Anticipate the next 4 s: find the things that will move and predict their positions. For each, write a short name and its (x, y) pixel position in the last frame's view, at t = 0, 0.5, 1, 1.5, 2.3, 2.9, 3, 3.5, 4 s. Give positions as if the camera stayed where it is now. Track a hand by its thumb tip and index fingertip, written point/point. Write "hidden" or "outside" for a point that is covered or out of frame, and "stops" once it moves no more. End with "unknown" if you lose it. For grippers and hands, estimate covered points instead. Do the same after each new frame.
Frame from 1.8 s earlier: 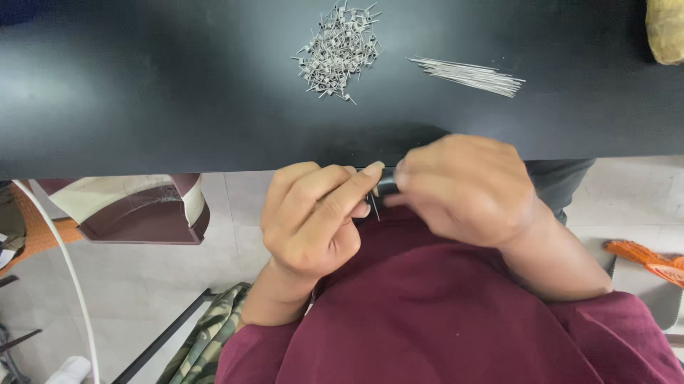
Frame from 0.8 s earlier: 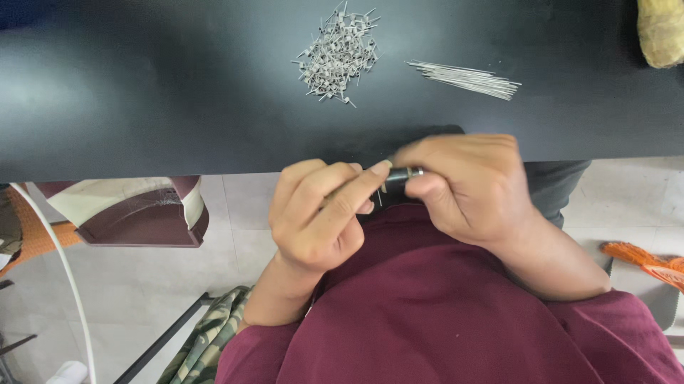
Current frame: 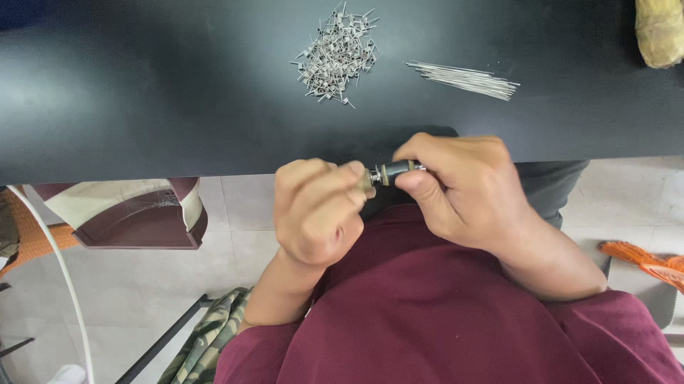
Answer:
wooden-handled mandrel tool: (364, 181) (334, 150) (294, 136) (354, 210) (356, 216) (346, 190) (346, 190) (365, 201) hidden
black cylindrical winding tool: (398, 169) (448, 114) hidden hidden hidden (404, 176) (402, 176) (396, 193) (404, 188)
thin metal wire: (376, 175) (352, 136) hidden hidden hidden hidden hidden hidden hidden
thin metal wire: hidden hidden hidden (382, 219) (375, 228) (359, 145) (361, 147) (388, 223) (388, 216)
left hand: (358, 180)/(351, 199) (342, 154)/(331, 133) (297, 135)/(294, 117) (348, 216)/(375, 176) (354, 227)/(375, 184) (339, 194)/(360, 167) (341, 189)/(360, 167) (360, 208)/(372, 185) (363, 192)/(387, 180)
right hand: (404, 179)/(400, 174) (439, 121)/(434, 112) (449, 66)/(456, 87) (396, 213)/(391, 214) (398, 201)/(382, 218) (408, 179)/(405, 179) (409, 172)/(398, 180) (396, 203)/(404, 198) (424, 198)/(416, 192)

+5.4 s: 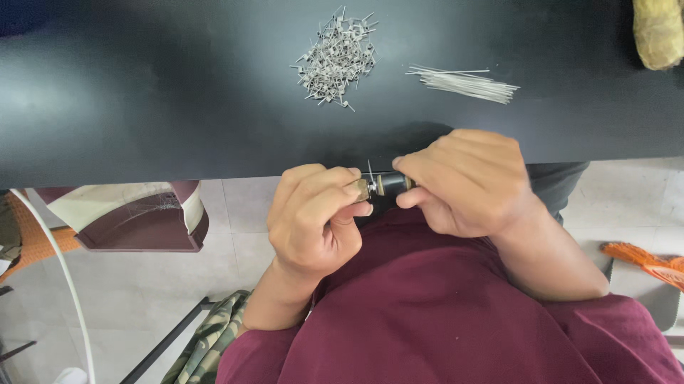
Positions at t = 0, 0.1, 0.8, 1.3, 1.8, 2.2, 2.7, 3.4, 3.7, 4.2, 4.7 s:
wooden-handled mandrel tool: (360, 190) (368, 193) (362, 173) (294, 131) (336, 176) (354, 191) (365, 222) (366, 224) (355, 196) (367, 202) (368, 201)
black cylindrical winding tool: (393, 183) (394, 182) (400, 163) (426, 150) (453, 137) (476, 125) (461, 143) (439, 168) (429, 180) (400, 195) (401, 195)
thin metal wire: hidden hidden hidden hidden hidden hidden (385, 233) (375, 221) (368, 148) (387, 169) (373, 165)
left hand: (351, 192)/(350, 194) (347, 184)/(370, 179) (360, 182)/(371, 183) (306, 124)/(288, 121) (340, 180)/(347, 143) (352, 197)/(369, 160) (362, 230)/(387, 188) (356, 234)/(388, 207) (347, 201)/(365, 173) (369, 205)/(385, 184) (366, 200)/(360, 212)
right hand: (402, 196)/(399, 171) (419, 161)/(442, 193) (398, 165)/(377, 145) (432, 88)/(456, 51) (448, 68)/(459, 84) (442, 102)/(439, 125) (398, 213)/(390, 228) (410, 204)/(401, 215) (425, 184)/(427, 169) (417, 205)/(397, 207) (415, 211)/(408, 182)

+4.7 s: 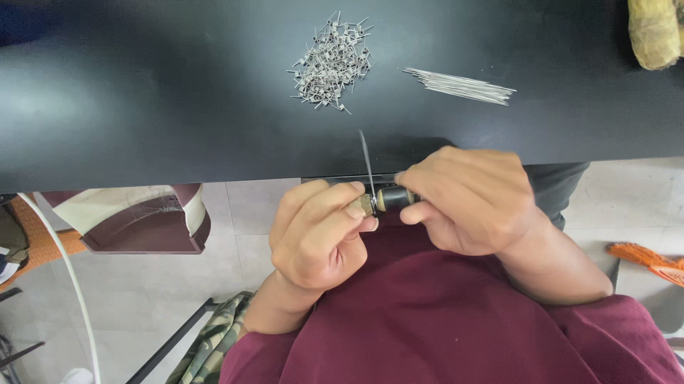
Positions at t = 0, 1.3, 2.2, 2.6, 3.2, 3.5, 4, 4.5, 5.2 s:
wooden-handled mandrel tool: (363, 204) hidden (360, 188) (340, 170) (291, 158) (326, 176) (360, 226) (353, 231) (347, 206)
black cylindrical winding tool: (395, 197) (398, 191) (389, 179) (402, 153) hidden hidden hidden hidden (416, 188)
thin metal wire: (368, 169) (382, 205) (373, 179) (360, 156) hidden hidden hidden hidden hidden
thin metal wire: hidden hidden hidden hidden hidden hidden (381, 233) (373, 240) (358, 154)
left hand: (361, 203)/(355, 215) (352, 186)/(384, 179) (358, 181)/(351, 208) (348, 174)/(332, 153) (297, 156)/(282, 124) (330, 178)/(338, 148) (358, 233)/(383, 191) (353, 239)/(376, 198) (336, 207)/(356, 183)
right hand: (408, 213)/(403, 185) (419, 183)/(428, 208) (396, 176)/(405, 187) (408, 151)/(378, 137) (444, 71)/(457, 91) (446, 68)/(460, 86) (391, 215)/(386, 230) (393, 215)/(378, 232) (419, 190)/(413, 183)

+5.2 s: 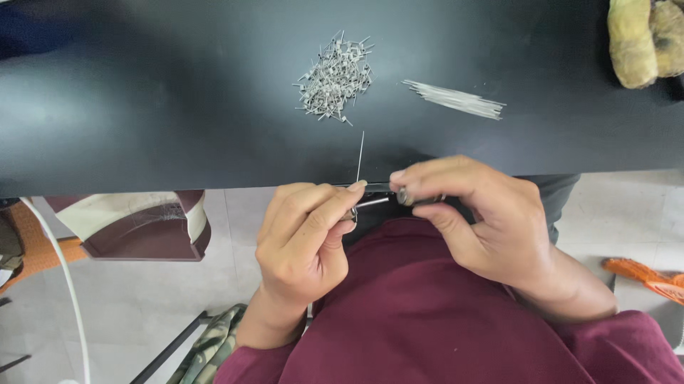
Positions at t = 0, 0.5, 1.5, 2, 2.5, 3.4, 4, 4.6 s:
wooden-handled mandrel tool: (349, 212) (354, 217) hidden hidden hidden (361, 205) (295, 143) (340, 199)
black cylindrical winding tool: (415, 196) (403, 211) (387, 203) (391, 200) (390, 196) (389, 194) hidden hidden
thin metal wire: (360, 163) (377, 185) (375, 229) (374, 223) (373, 218) (373, 194) hidden hidden
left hand: (339, 213)/(358, 191) (351, 216)/(372, 201) (345, 198)/(372, 192) (338, 197)/(372, 191) (338, 195)/(372, 189) (345, 200)/(345, 232) (304, 139)/(294, 137) (337, 206)/(358, 174)
right hand: (417, 198)/(412, 191) (411, 211)/(407, 218) (376, 222)/(385, 196) (377, 230)/(388, 172) (381, 217)/(382, 172) (399, 180)/(405, 206) (432, 112)/(455, 79) (424, 113)/(430, 128)

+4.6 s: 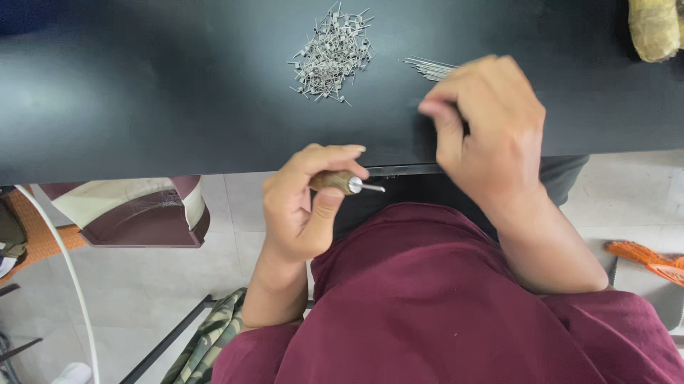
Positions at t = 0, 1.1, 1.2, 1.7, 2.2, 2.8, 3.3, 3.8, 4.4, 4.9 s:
wooden-handled mandrel tool: (338, 181) (349, 221) (344, 205) (348, 204) (359, 204) (358, 198) (359, 194) (362, 194) (365, 186) (332, 144)
black cylindrical winding tool: hidden hidden (441, 161) (401, 194) (388, 194) (387, 191) (388, 183) (390, 183) (401, 175) (441, 116)
thin metal wire: hidden (381, 183) (363, 157) (370, 165) (384, 236) (370, 221) (375, 211) (377, 202) (378, 181) (345, 130)
left hand: (334, 188)/(356, 154) (340, 223)/(371, 201) (334, 202)/(356, 183) (347, 204)/(365, 184) (353, 204)/(354, 201) (339, 192)/(354, 193) (349, 191)/(366, 180) (350, 184)/(369, 182) (361, 178)/(358, 195) (335, 140)/(336, 133)
right hand: (427, 87)/(433, 103) (404, 191)/(412, 175) (436, 173)/(409, 157) (411, 191)/(401, 199) (415, 182)/(401, 191) (392, 190)/(393, 174) (422, 164)/(400, 174) (420, 164)/(402, 179) (405, 189)/(401, 174) (434, 124)/(427, 113)

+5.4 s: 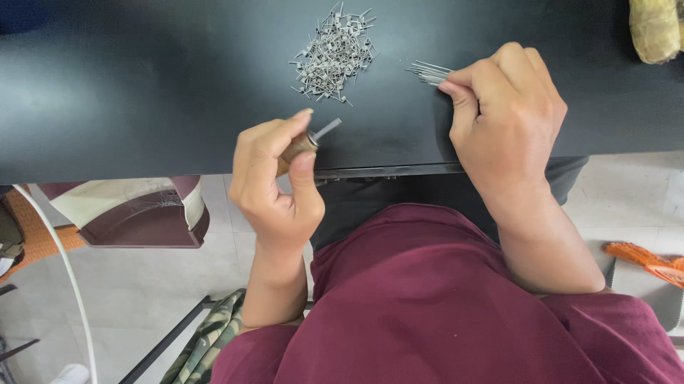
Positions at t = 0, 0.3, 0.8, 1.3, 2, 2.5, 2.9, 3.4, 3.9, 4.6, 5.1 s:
wooden-handled mandrel tool: (300, 147) (338, 178) (359, 221) (358, 225) (358, 208) (364, 202) hidden hidden hidden (350, 176) (336, 174)
black cylindrical winding tool: hidden hidden hidden hidden (395, 203) (400, 195) (393, 183) (373, 179) (376, 174) (381, 169) (439, 133)
thin metal wire: hidden (422, 109) (379, 232) (377, 223) (382, 171) (367, 168) (382, 210) (363, 202) (363, 190) (363, 173) (354, 162)
left hand: (300, 149)/(308, 121) (332, 183)/(356, 146) (358, 227)/(385, 191) (355, 234)/(381, 209) (361, 208)/(377, 191) (363, 197)/(355, 212) (377, 195)/(380, 179) (348, 184)/(362, 170) (348, 184)/(359, 169) (343, 180)/(350, 184) (341, 182)/(329, 174)
right hand: (449, 67)/(460, 89) (446, 91)/(440, 111) (404, 202)/(386, 223) (410, 200)/(391, 217) (401, 211)/(388, 212) (406, 208)/(404, 174) (406, 182)/(399, 181) (393, 180)/(377, 176) (380, 176)/(382, 180) (383, 172)/(388, 178) (424, 141)/(423, 136)

